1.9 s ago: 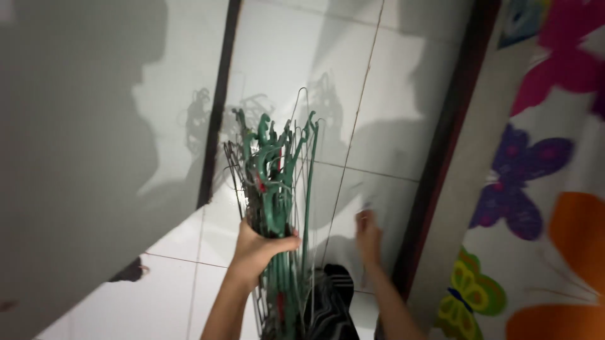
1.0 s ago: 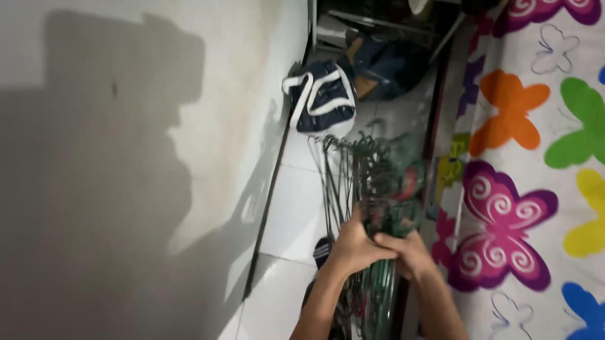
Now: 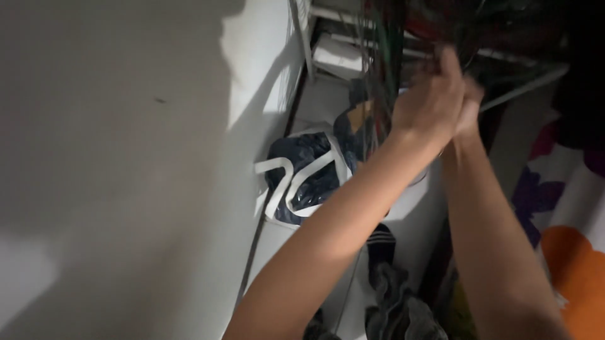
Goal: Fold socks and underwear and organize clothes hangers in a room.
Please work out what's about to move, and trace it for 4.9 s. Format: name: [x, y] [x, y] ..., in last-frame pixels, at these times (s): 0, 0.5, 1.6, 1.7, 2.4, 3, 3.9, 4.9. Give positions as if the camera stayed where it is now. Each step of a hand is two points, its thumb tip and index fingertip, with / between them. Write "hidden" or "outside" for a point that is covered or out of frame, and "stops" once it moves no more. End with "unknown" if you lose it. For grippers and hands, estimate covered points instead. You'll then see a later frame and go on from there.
bundle of green and wire clothes hangers: [416, 52] [427, 99] outside outside [384, 237] [399, 155] [444, 137] [450, 120]
left hand: [452, 88]/[442, 46] [450, 103]/[435, 109] outside/[373, 329] outside/[373, 331] [345, 263]/[399, 250] [396, 230]/[439, 215] [423, 193]/[463, 172] [449, 162]/[460, 149]
right hand: [452, 68]/[433, 54] [492, 63]/[479, 57] outside/[384, 335] outside [374, 316]/[377, 262] [460, 332]/[474, 250] [473, 271]/[484, 172] [506, 217]/[519, 182]

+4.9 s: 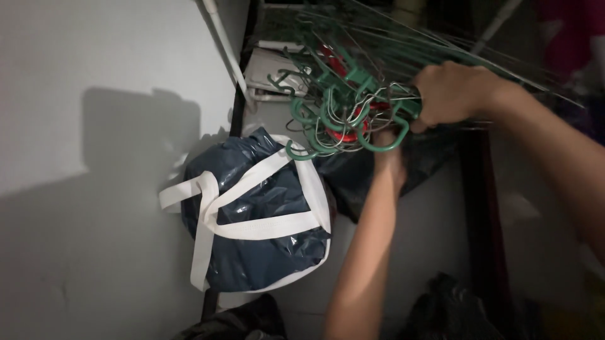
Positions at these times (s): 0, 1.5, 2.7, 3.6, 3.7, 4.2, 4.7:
bundle of green and wire clothes hangers: [369, 85] [380, 90] [400, 91] [371, 75] [372, 73] [373, 80] [382, 30]
left hand: [392, 120]/[399, 112] [348, 134]/[345, 122] [375, 144]/[354, 132] [366, 146]/[350, 143] [365, 146]/[347, 142] [374, 148]/[355, 141] [375, 130]/[336, 109]
right hand: [421, 130]/[425, 110] [440, 156]/[452, 133] [470, 137]/[465, 101] [413, 115]/[407, 95] [418, 121]/[401, 92] [415, 122]/[410, 105] [429, 66]/[449, 62]

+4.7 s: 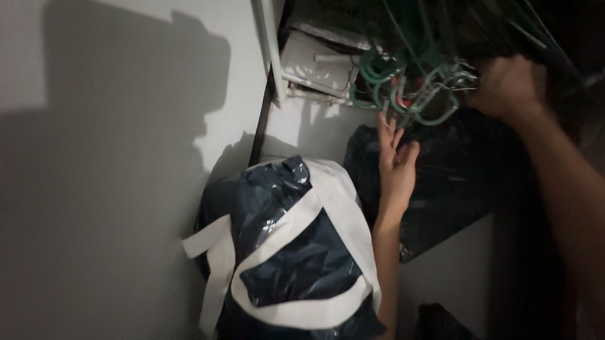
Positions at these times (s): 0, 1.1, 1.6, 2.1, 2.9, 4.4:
bundle of green and wire clothes hangers: [435, 47] [393, 1] [378, 2] [358, 3] hidden hidden
left hand: [414, 145]/[380, 115] [429, 160]/[396, 127] [432, 154]/[419, 123] [425, 167]/[411, 129] [312, 121]/[298, 107] unknown
right hand: [471, 94]/[493, 95] [495, 37]/[494, 25] unknown

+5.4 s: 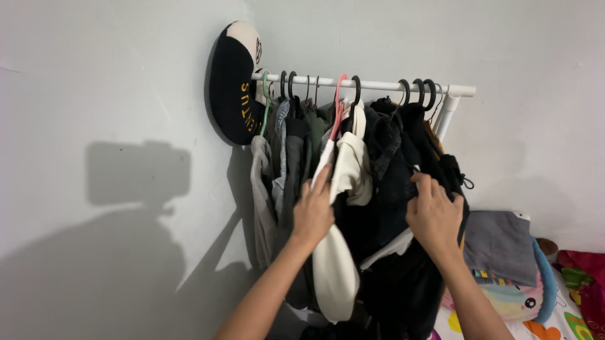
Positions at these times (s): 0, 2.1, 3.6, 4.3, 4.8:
black jacket with cream sleeves on a hanger: [352, 222] [418, 202] [360, 179] [340, 183] [342, 182]
left hand: [329, 209]/[328, 186] [330, 150]/[330, 120] [311, 201]/[314, 190] [311, 295]/[322, 294] [335, 286]/[340, 293]
right hand: [418, 198]/[416, 180] [590, 0]/outside [391, 153]/[393, 129] [374, 304]/[378, 312] [363, 309]/[352, 302]

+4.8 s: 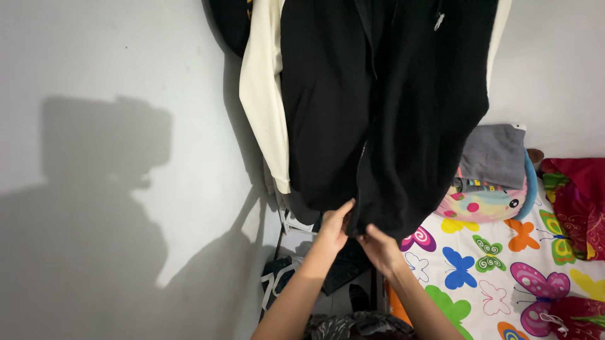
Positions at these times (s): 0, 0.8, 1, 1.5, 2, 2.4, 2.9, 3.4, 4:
black jacket with cream sleeves on a hanger: [373, 104] [391, 108] [389, 108] [385, 112] [385, 114] [384, 115] [387, 118] stops
left hand: [350, 201]/[353, 207] [349, 197]/[353, 203] [345, 199]/[347, 202] [380, 201]/[376, 192] [382, 203]/[378, 206] [377, 203]/[377, 207] [381, 203]/[381, 207] [383, 208]/[383, 211] [386, 210]/[384, 213]
right hand: [375, 222]/[364, 216] [414, 198]/[407, 210] [456, 189]/[448, 191] [401, 209]/[400, 210] [399, 213]/[396, 218] [396, 213]/[392, 225] [396, 215]/[393, 227] [400, 217]/[395, 225] [399, 213]/[395, 217]

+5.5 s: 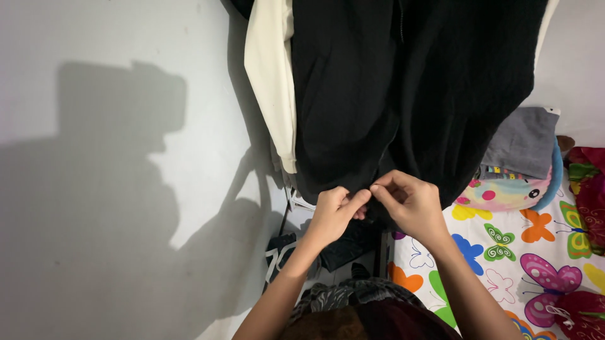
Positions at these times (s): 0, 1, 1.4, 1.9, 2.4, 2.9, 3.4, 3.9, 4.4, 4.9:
black jacket with cream sleeves on a hanger: [397, 94] [413, 97] [407, 97] [405, 97] [402, 104] [394, 104] [394, 104] [401, 104] [397, 99] [397, 97]
left hand: [369, 194]/[359, 210] [354, 194]/[357, 216] [355, 192]/[366, 204] [351, 191]/[362, 198] [362, 194]/[358, 217] [364, 195]/[364, 218] [367, 195]/[368, 220] [373, 197]/[370, 222] [371, 197]/[364, 212] [368, 194]/[370, 213]
right hand: [375, 187]/[375, 186] [361, 214]/[363, 212] [385, 197]/[389, 198] [377, 209]/[383, 206] [375, 210]/[380, 209] [377, 209]/[382, 209] [380, 207]/[386, 209] [382, 205]/[384, 207] [385, 199]/[383, 203] [384, 202]/[380, 204]

